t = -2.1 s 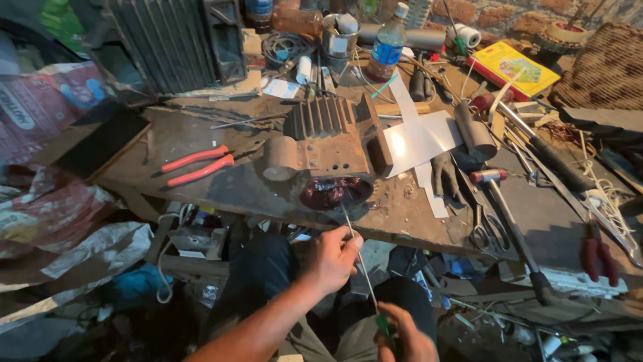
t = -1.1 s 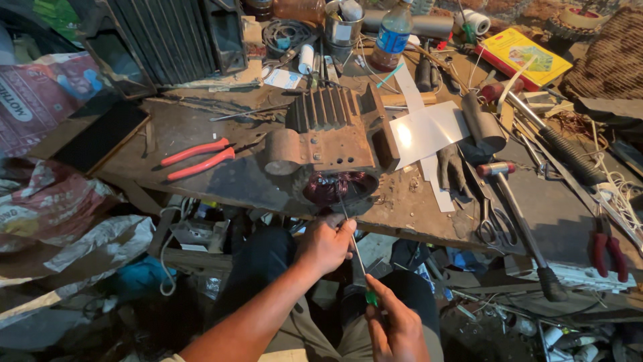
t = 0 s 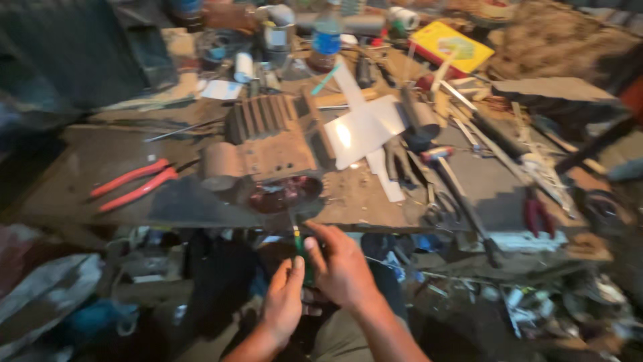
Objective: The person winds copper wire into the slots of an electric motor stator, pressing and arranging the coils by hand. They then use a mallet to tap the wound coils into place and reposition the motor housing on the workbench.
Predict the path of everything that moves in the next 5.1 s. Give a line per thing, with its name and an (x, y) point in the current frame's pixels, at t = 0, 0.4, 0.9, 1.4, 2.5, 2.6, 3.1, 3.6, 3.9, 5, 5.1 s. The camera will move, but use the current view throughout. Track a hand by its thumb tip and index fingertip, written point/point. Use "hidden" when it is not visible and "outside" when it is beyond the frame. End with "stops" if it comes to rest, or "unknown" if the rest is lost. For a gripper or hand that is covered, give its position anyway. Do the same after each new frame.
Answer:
green-handled screwdriver: (296, 233) (302, 227) (308, 217) (312, 220) (313, 216) (313, 216) (306, 215) (299, 223) (302, 230) (315, 258) (314, 257)
red-tipped mallet: (458, 196) (458, 186) (470, 184) (411, 241) (352, 231) (364, 261) (402, 207) (414, 182) stops
left hand: (296, 262)/(308, 271) (308, 233)/(321, 247) (328, 222)/(327, 237) (326, 236)/(325, 241) (325, 233)/(322, 232) (326, 233)/(324, 231) (323, 228)/(323, 235) (297, 260)/(291, 251) (292, 270)/(281, 248) (307, 258)/(301, 220) (306, 258)/(300, 221)
right hand: (311, 243)/(312, 225) (479, 216)/(490, 209) (473, 220)/(482, 217) (395, 270)/(398, 251) (379, 257)/(374, 231) (381, 263)/(375, 242) (414, 239)/(418, 218) (336, 207)/(334, 211) (292, 247)/(297, 225) (325, 295)/(320, 262) (323, 295)/(318, 261)

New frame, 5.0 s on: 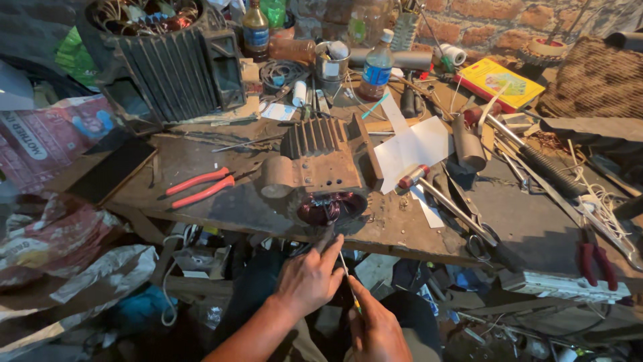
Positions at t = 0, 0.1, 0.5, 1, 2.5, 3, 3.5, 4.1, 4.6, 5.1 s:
green-handled screwdriver: (348, 277) (347, 275) (339, 270) hidden (332, 252) (332, 245) (330, 241) (330, 240) hidden hidden
red-tipped mallet: (454, 211) (454, 211) (454, 211) (454, 211) (363, 259) (393, 251) (387, 251) (458, 204) (456, 213) (456, 213)
left hand: (341, 273)/(339, 236) (340, 273)/(338, 236) (332, 266)/(333, 234) (317, 293)/(316, 268) (368, 309)/(356, 303) (369, 305)/(358, 299) (367, 304)/(358, 296) (365, 324)/(361, 306) (311, 234)/(269, 214) (314, 217)/(295, 219)
right hand: (356, 314)/(354, 279) (354, 313)/(352, 278) (343, 312)/(342, 272) (330, 244)/(334, 234) (386, 285)/(385, 271) (402, 284)/(399, 266) (395, 269)/(391, 255) (469, 230)/(484, 214) (327, 246)/(344, 228) (325, 252)/(329, 217)

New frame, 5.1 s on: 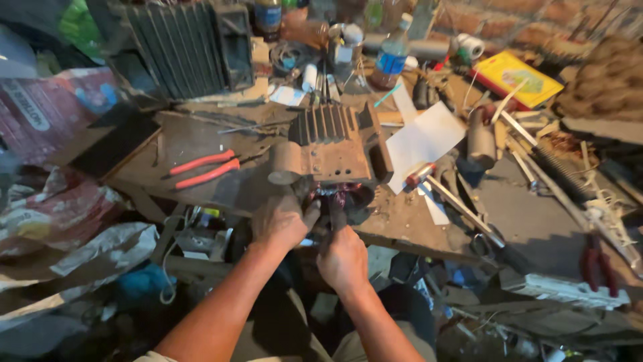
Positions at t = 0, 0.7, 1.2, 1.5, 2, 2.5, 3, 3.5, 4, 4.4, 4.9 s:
finned motor stator with copper windings: (334, 157) (334, 157) (334, 157) (334, 157) (334, 157) (333, 159) (317, 163) (316, 162) (320, 152) (320, 157) (319, 159)
green-handled screwdriver: hidden (347, 263) (364, 276) (354, 276) (349, 255) (369, 284) (380, 214) (397, 164) (413, 115) (408, 95) (423, 129)
left hand: (318, 206)/(298, 207) (321, 206)/(296, 198) (314, 235)/(288, 204) (314, 259)/(304, 249) (307, 216)/(306, 209) (327, 104)/(323, 116) (286, 149)/(266, 151) (324, 102)/(310, 83) (297, 111)/(275, 120) (284, 142)/(268, 153) (292, 116)/(290, 94)
right hand: (327, 241)/(333, 207) (352, 310)/(356, 265) (370, 322)/(370, 279) (361, 319)/(362, 276) (354, 300)/(355, 259) (385, 342)/(377, 314) (366, 266)/(361, 249) (300, 196)/(324, 170) (372, 152)/(385, 134) (393, 130)/(393, 128) (405, 181)/(413, 166)

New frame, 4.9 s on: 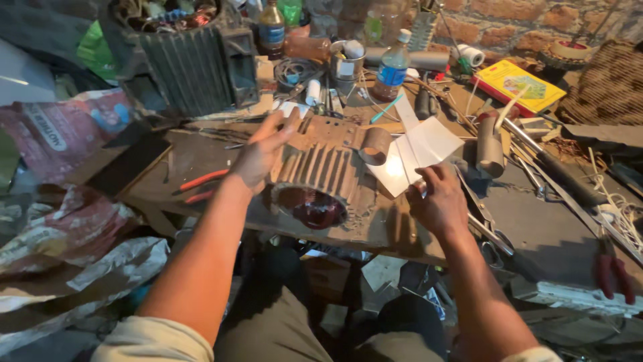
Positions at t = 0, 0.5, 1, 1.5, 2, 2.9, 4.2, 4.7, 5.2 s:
finned motor stator with copper windings: (323, 171) (327, 171) (356, 181) (365, 183) (364, 178) (362, 174) (373, 170) (378, 167) (367, 176)
green-handled screwdriver: (424, 142) (434, 171) (443, 198) (444, 193) stops
pliers with bright red handles: (209, 185) (209, 185) (209, 185) (209, 185) (232, 176) (281, 191) stops
left hand: (296, 131)/(294, 109) (317, 145)/(315, 123) (377, 167)/(355, 109) (385, 148)/(393, 132) (243, 185)/(231, 162) (309, 235)/(312, 230) (358, 229)/(361, 224) (369, 233)/(363, 230) (334, 233)/(334, 218)
right hand: (409, 191)/(417, 175) (379, 214)/(383, 188) (445, 183)/(446, 168) (403, 167)/(389, 142) (386, 184)/(386, 160) (382, 244)/(386, 232) (374, 239)/(374, 239) (382, 240)/(388, 245) (382, 257)/(388, 243)

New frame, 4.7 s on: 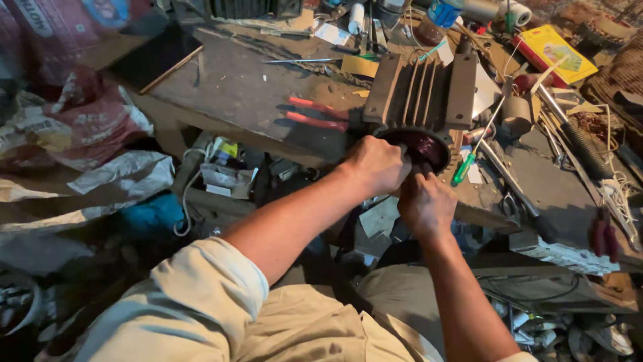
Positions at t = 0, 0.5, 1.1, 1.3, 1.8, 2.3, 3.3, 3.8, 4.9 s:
finned motor stator with copper windings: (420, 109) (416, 113) (406, 111) (402, 112) (400, 110) (405, 110) (401, 109) (403, 108) (413, 113)
red-tipped mallet: (505, 176) (505, 176) (505, 176) (505, 176) (505, 176) (505, 176) (505, 176) (505, 176) (492, 166)
left hand: (397, 175)/(389, 172) (372, 166)/(373, 152) (378, 162)/(362, 157) (370, 163)/(349, 150) (365, 167)/(343, 146) (369, 165)/(358, 144) (360, 169)/(347, 146) (354, 170)/(341, 145) (373, 136)/(364, 74)
right hand: (408, 183)/(414, 188) (413, 196)/(422, 183) (371, 203)/(395, 172) (358, 199)/(386, 168) (376, 183)/(379, 168) (385, 189)/(390, 171) (375, 180)/(388, 160) (377, 185)/(386, 167) (485, 172)/(501, 171)

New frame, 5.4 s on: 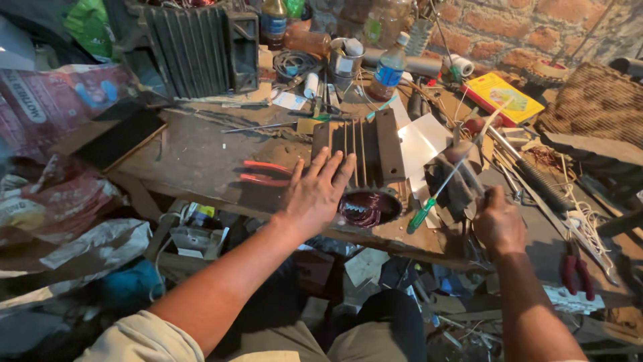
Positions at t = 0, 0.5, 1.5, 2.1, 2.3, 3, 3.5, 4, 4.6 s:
red-tipped mallet: (476, 186) (525, 129) (372, 251) (375, 245) (360, 265) (384, 253) (391, 285) (378, 280) (355, 270)
left hand: (334, 190)/(350, 155) (328, 196)/(347, 155) (331, 190)/(350, 157) (323, 192)/(341, 157) (322, 194)/(340, 157) (328, 192)/(345, 156) (325, 193)/(344, 157) (327, 194)/(344, 156) (314, 207)/(338, 154)
right hand: (478, 200)/(487, 193) (520, 140)/(532, 122) (386, 288)/(376, 250) (387, 289)/(377, 250) (384, 292)/(371, 254) (398, 289)/(392, 255) (392, 297)/(395, 270) (378, 293)/(381, 269) (359, 282)/(350, 283)

